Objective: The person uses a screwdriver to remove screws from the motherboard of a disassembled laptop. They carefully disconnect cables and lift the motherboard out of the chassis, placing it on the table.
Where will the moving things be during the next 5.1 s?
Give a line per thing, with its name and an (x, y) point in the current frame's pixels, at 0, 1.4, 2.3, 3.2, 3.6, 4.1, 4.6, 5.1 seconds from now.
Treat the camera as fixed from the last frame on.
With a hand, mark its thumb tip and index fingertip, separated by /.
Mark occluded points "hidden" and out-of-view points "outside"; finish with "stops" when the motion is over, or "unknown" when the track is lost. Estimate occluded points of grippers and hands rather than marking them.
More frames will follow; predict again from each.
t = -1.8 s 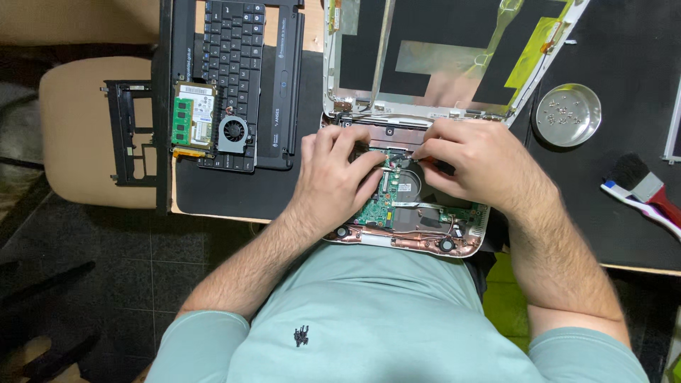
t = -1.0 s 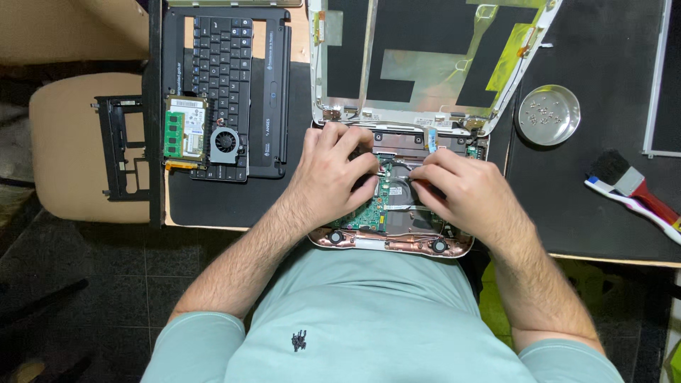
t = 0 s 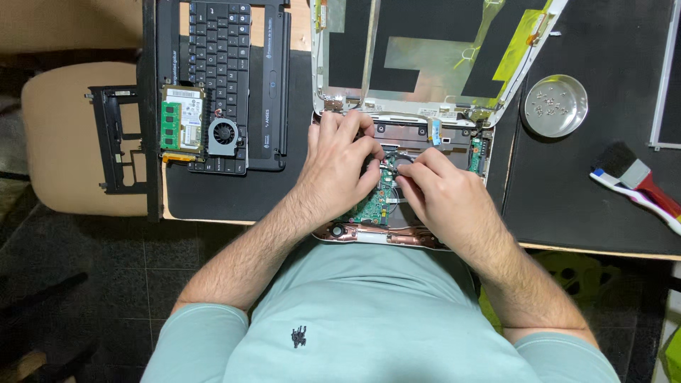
thick black display cable: (405, 156) (420, 161) (413, 159) (427, 166) stops
left hand: (373, 163)/(372, 161) (384, 161)/(377, 160) (385, 157)/(379, 156) (348, 166)/(353, 162) (356, 164)/(367, 157) (357, 162)/(355, 165) (367, 164)/(362, 167) (365, 166)/(366, 169)
right hand: (407, 176)/(405, 175) (402, 181)/(403, 179) (401, 180)/(402, 176) (439, 183)/(438, 173) stops

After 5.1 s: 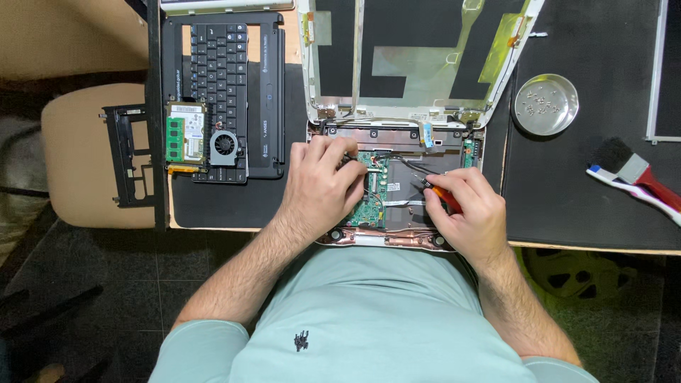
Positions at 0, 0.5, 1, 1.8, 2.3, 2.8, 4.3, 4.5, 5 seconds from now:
white flat ribbon cable: (409, 202) (409, 202) (409, 202) (409, 202) hidden hidden (380, 204) (380, 205) hidden
thin black cable with small connector: (347, 159) (340, 157) (333, 155) stops
left hand: (359, 171)/(359, 174) (361, 177)/(365, 174) (351, 194)/(357, 194) (380, 208)/(374, 209) (359, 203)/(359, 203) stops
right hand: (429, 185)/(428, 179) (429, 186)/(428, 178) (424, 187)/(427, 178) (401, 211)/(403, 208) (388, 210)/(395, 207) (390, 207)/(398, 209) (396, 210)/(400, 202) (393, 209)/(395, 201) (387, 208)/(395, 205)

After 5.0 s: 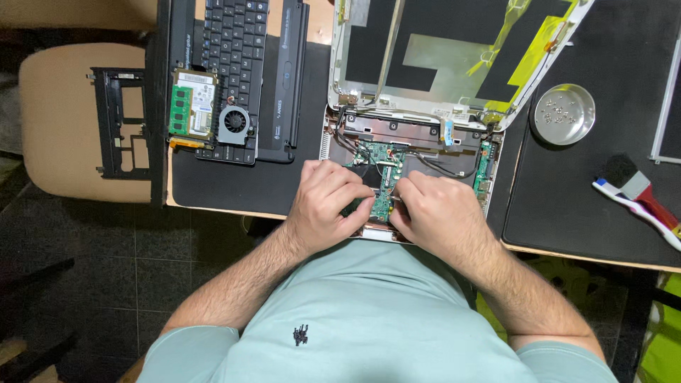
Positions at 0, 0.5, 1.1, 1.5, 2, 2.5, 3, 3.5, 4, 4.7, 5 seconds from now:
orange-handled screwdriver: hidden hidden hidden hidden hidden hidden hidden hidden (444, 178) (432, 191) (431, 199)
left hand: (374, 195)/(371, 196) (372, 195)/(369, 196) (373, 195)/(370, 196) (373, 195)/(370, 196) (373, 196)/(369, 196) (373, 196)/(370, 196) (372, 195)/(369, 196) (369, 203)/(364, 205) (382, 209)/(366, 211) (377, 204)/(362, 210) (376, 203)/(362, 210)
right hand: (400, 203)/(408, 200) (400, 200)/(406, 198) (398, 202)/(406, 199) (404, 200)/(409, 196) (405, 206)/(411, 198) (399, 204)/(410, 199) (396, 207)/(405, 199) (460, 194)/(432, 170) (424, 185)/(435, 172) (404, 196)/(418, 188) (404, 202)/(420, 194)

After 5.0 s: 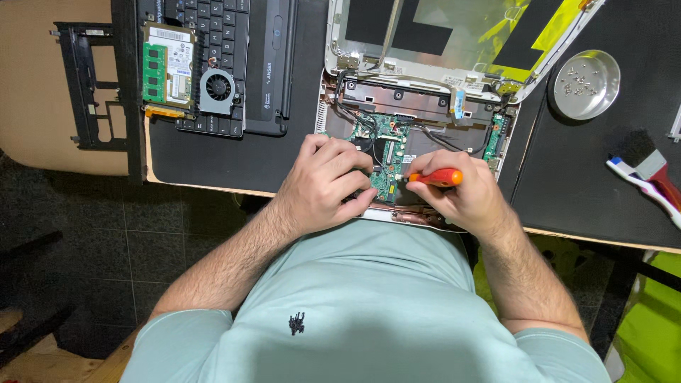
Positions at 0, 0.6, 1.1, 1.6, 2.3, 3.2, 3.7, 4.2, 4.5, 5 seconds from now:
orange-handled screwdriver: (436, 178) (444, 184) (437, 181) (436, 188) (435, 188) (441, 185) (429, 201) (423, 199) (430, 196) (502, 204)
white flat ribbon cable: (408, 177) (408, 177) (408, 177) (408, 177) (408, 177) (408, 177) (407, 178) (408, 183) (412, 180) (463, 182)
left hand: (377, 182)/(361, 189) (377, 183)/(362, 188) (378, 182)/(362, 188) (378, 183)/(362, 188) (378, 181)/(361, 189) (378, 181)/(361, 188) (379, 183)/(361, 190) (377, 182)/(363, 189) (377, 184)/(362, 189) (434, 184)/(426, 183)
right hand: (407, 180)/(425, 172) (416, 180)/(435, 175) (411, 177)/(429, 174) (408, 186)/(425, 182) (409, 185)/(426, 182) (414, 180)/(432, 178) (412, 177)/(431, 186) (411, 174)/(423, 185) (409, 176)/(427, 182) (494, 166)/(504, 188)

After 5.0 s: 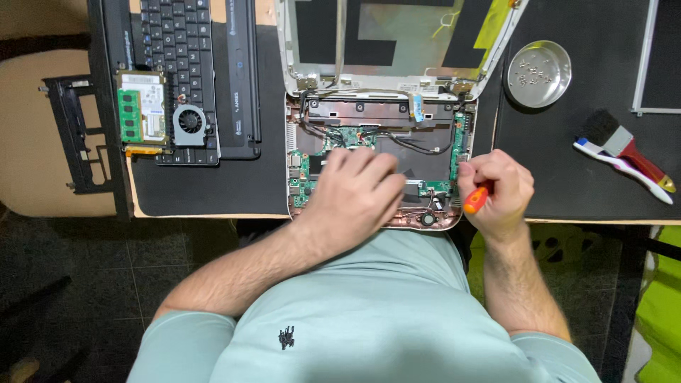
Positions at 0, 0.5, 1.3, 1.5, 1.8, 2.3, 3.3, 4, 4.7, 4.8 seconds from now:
orange-handled screwdriver: (477, 198) (471, 196) (474, 217) (479, 208) (481, 205) (626, 93) (519, 181) (490, 183) stops
white flat ribbon cable: (415, 183) (426, 187) (447, 193) (445, 192) (448, 187) (594, 62) (532, 38) stops
left hand: (402, 187)/(395, 187) (419, 178)/(413, 185) (441, 187)/(424, 187) (442, 192)/(428, 190) (443, 192)/(437, 190) (352, 189)/(346, 189) (324, 191)/(309, 202) (329, 168)/(320, 163) (310, 159)/(300, 161) (326, 157)/(316, 151)
right hand: (464, 163)/(476, 182) (454, 159)/(466, 173) (436, 190)/(438, 190) (437, 187)/(439, 189) (443, 184)/(443, 185) (611, 71)/(609, 78) (504, 153)/(496, 151) (485, 136)/(473, 147) (473, 139)/(477, 147) (471, 138)/(478, 145)

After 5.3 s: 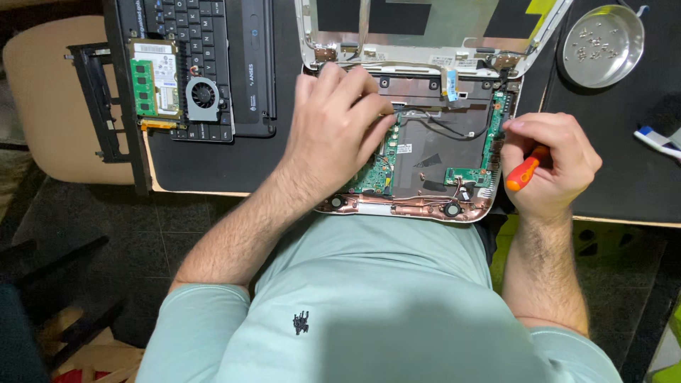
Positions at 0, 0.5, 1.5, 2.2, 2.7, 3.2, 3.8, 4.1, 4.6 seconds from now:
orange-handled screwdriver: (524, 172) (556, 214) (444, 208) (426, 185) (425, 184) (420, 183) hidden hidden hidden
left hand: (393, 116)/(379, 111) (363, 190)/(356, 187) (359, 191)/(351, 193) (359, 190)/(353, 188) (357, 191)/(353, 187) (359, 192)/(353, 187) (356, 196)/(351, 195) (371, 194)/(359, 192) (382, 199)/(368, 197)
right hand: (518, 127)/(514, 128) (546, 196)/(516, 176) (438, 206)/(427, 204) (395, 186)/(396, 187) (399, 185)/(398, 190) (400, 183)/(394, 190) (400, 183)/(400, 188) (415, 189)/(412, 185) (501, 181)/(504, 172)

